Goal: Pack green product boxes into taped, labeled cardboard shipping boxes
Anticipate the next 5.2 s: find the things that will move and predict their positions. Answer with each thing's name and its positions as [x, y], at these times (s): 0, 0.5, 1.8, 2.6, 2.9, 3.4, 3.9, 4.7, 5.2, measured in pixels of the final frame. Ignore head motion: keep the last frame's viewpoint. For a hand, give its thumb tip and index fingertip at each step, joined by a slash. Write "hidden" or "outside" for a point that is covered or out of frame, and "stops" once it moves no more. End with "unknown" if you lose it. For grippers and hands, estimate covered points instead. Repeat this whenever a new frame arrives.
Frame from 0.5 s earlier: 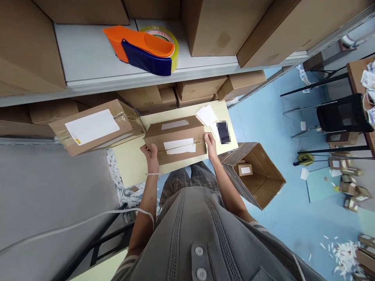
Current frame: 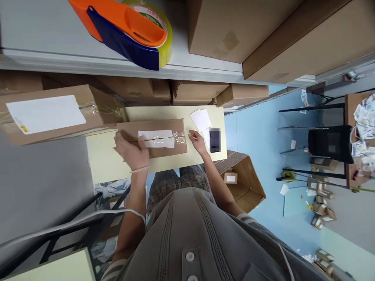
white shipping label: [200, 120] [199, 118] [204, 127] [207, 150] [207, 151] [200, 155] [188, 160] [199, 157] [187, 165]
left hand: [145, 138]/[128, 131] [208, 150]/[210, 143] [200, 154]/[202, 150] [203, 149]/[200, 140] [203, 151]/[202, 143] [192, 142]/[192, 136] [182, 143]/[184, 140] [164, 166]/[165, 165] [161, 167]/[173, 163]
right hand: [190, 134]/[189, 133] [197, 129]/[200, 121] [211, 123]/[212, 126] [208, 164]/[206, 166] [206, 163]/[204, 166] [222, 146]/[211, 145] [204, 144]/[183, 152] [210, 138]/[205, 137] [214, 135]/[209, 134]

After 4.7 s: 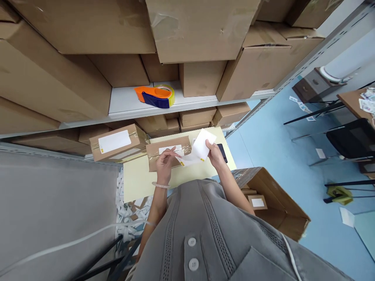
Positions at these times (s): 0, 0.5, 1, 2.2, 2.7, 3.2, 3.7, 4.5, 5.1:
white shipping label: [198, 150] [192, 158] [194, 151] [180, 165] [184, 167] [183, 167] [173, 168] [183, 163] [184, 154]
small white label stub: hidden hidden hidden [189, 164] [191, 163] [190, 161] [199, 148] stops
left hand: [175, 154]/[176, 156] [173, 157]/[182, 158] [189, 156]/[188, 159] [184, 159]/[182, 164] [183, 156]/[183, 162] [179, 155]/[180, 161] [165, 155]/[168, 158] [173, 151]/[174, 155] [184, 151]/[183, 153]
right hand: [205, 139]/[203, 141] [208, 137]/[206, 139] [199, 144]/[196, 145] [185, 157]/[186, 160] [188, 155]/[188, 158] [190, 152]/[189, 156] [202, 146]/[201, 148] [184, 153]/[185, 156] [186, 155]/[181, 148]

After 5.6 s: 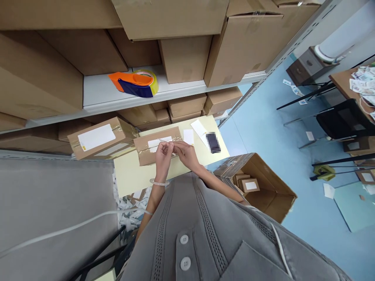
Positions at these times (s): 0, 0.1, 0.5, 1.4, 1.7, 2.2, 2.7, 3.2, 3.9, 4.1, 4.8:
white shipping label: [169, 144] [170, 145] [167, 142] [162, 145] [164, 149] [144, 143] [134, 144] [143, 149] [147, 146] [150, 147] [149, 150]
label backing paper: hidden hidden hidden hidden [156, 148] [131, 153] [94, 192] [65, 220] hidden hidden hidden
left hand: [173, 144]/[170, 148] [174, 145]/[172, 147] [176, 146]/[173, 145] [170, 148]/[170, 149] [164, 149]/[162, 153] [125, 162]/[123, 168] [90, 196]/[88, 203] [68, 226]/[62, 230] [139, 156]/[142, 151] [142, 155]/[141, 151] [134, 154]/[140, 152]
right hand: [175, 147]/[166, 144] [176, 147]/[167, 143] [178, 146]/[169, 142] [170, 150]/[166, 148] [166, 147]/[164, 148] [155, 137]/[159, 139] [146, 134]/[151, 135] [152, 141]/[156, 143] [147, 156]/[146, 156] [149, 163]/[144, 156] [161, 142]/[165, 142]

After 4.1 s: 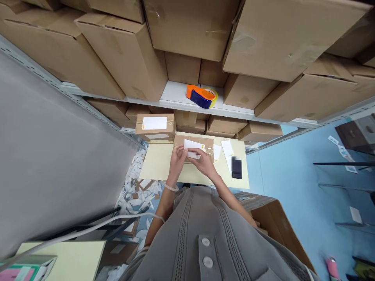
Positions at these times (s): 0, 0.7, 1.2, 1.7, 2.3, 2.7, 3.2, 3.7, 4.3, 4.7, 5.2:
white shipping label: [194, 147] [190, 149] [192, 135] [195, 148] stops
left hand: [186, 150]/[184, 146] [181, 147]/[182, 147] [181, 136]/[180, 136] [185, 150]/[183, 149] stops
right hand: [189, 158]/[187, 151] [202, 146]/[204, 148] [207, 129]/[208, 134] [206, 145]/[205, 147] [205, 145]/[204, 146] [205, 145]/[203, 145] [205, 144]/[206, 146] [204, 152]/[209, 157] [195, 151]/[197, 148] [186, 144]/[188, 138] [186, 142]/[189, 139]

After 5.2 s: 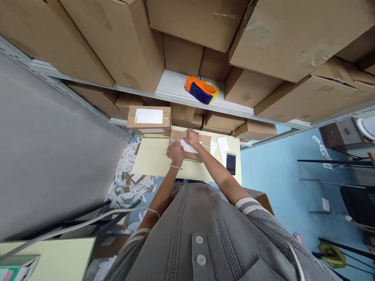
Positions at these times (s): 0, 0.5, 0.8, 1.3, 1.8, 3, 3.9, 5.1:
taped brown cardboard shipping box: [190, 146] [190, 146] [190, 146] [190, 146] [190, 146] [190, 147] [155, 157] [190, 173]
white shipping label: [190, 147] [190, 147] [190, 147] [190, 147] [190, 147] [191, 147] [156, 158] [193, 173]
left hand: [181, 148]/[180, 146] [180, 147]/[172, 144] [180, 147]/[173, 143] [180, 147]/[173, 144] [185, 148]/[173, 144] [183, 148]/[171, 142] [144, 163]/[138, 161] unknown
right hand: [182, 138]/[185, 134] [183, 138]/[185, 134] [183, 137]/[185, 134] [192, 142]/[198, 131] [192, 151]/[209, 144] [197, 151]/[211, 145] [173, 162]/[179, 153] [207, 176]/[212, 170]

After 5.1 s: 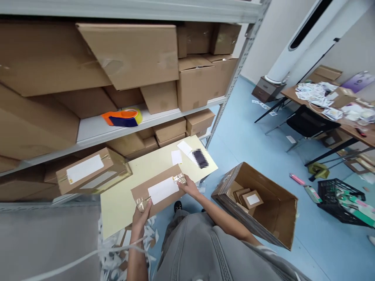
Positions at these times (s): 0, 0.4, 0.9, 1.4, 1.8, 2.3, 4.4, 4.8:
taped brown cardboard shipping box: [160, 191] [197, 183] [191, 195] [138, 206] [110, 196] [113, 192] [271, 205] [272, 212]
white shipping label: [163, 190] [200, 182] [193, 193] [141, 204] [114, 195] [115, 190] [269, 208] [275, 214]
right hand: [178, 183]/[181, 175] [217, 177]/[218, 171] [210, 185]/[210, 177] [156, 191]/[159, 185] [129, 187]/[136, 176] [131, 183]/[136, 174] [307, 223]/[302, 220] [259, 198]/[258, 195]

